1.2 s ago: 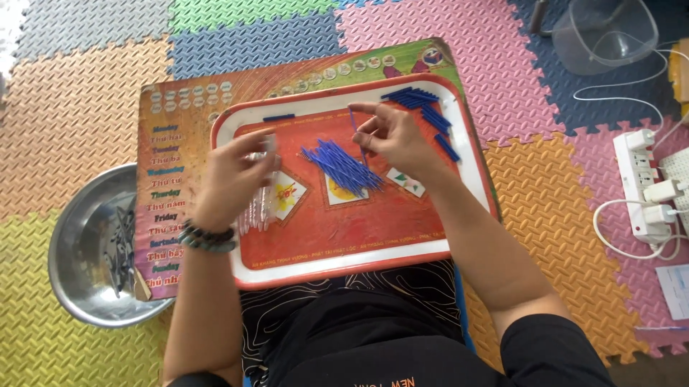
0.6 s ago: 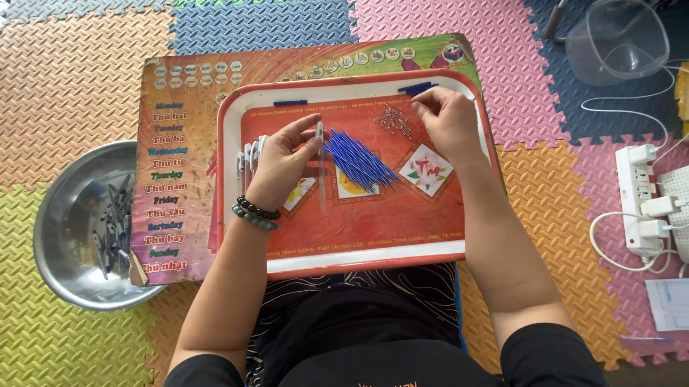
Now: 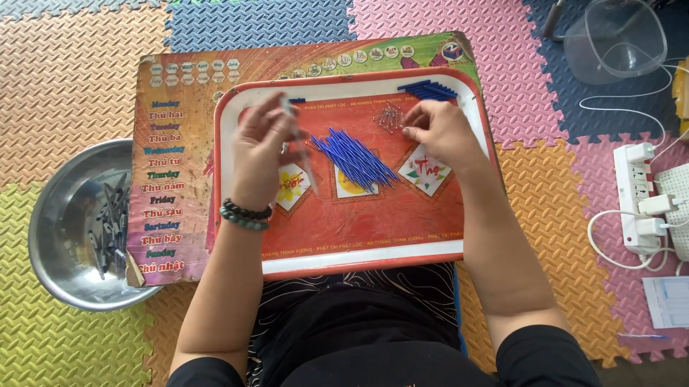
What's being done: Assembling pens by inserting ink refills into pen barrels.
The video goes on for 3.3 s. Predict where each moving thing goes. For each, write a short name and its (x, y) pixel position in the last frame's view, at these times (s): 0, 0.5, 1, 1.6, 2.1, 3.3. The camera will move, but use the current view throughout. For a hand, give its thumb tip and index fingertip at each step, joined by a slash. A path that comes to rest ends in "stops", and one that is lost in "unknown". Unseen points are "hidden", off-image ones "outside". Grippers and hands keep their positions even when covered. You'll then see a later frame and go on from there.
clear pen barrel with white grip: (299, 142) (347, 174) (349, 177) (334, 160) (338, 166) (348, 178)
blue ink refill: hidden hidden hidden hidden (373, 138) (347, 182)
small metal spring: hidden (378, 119) (362, 133) hidden hidden hidden
left hand: (286, 116)/(280, 94) (350, 151)/(350, 130) (357, 157)/(359, 136) (333, 139)/(331, 105) (335, 143)/(336, 111) (350, 158)/(351, 124)
right hand: (403, 133)/(402, 125) (380, 115)/(380, 95) (362, 127)/(368, 118) (349, 163)/(350, 155) (362, 136)/(362, 120) (431, 93)/(431, 85)

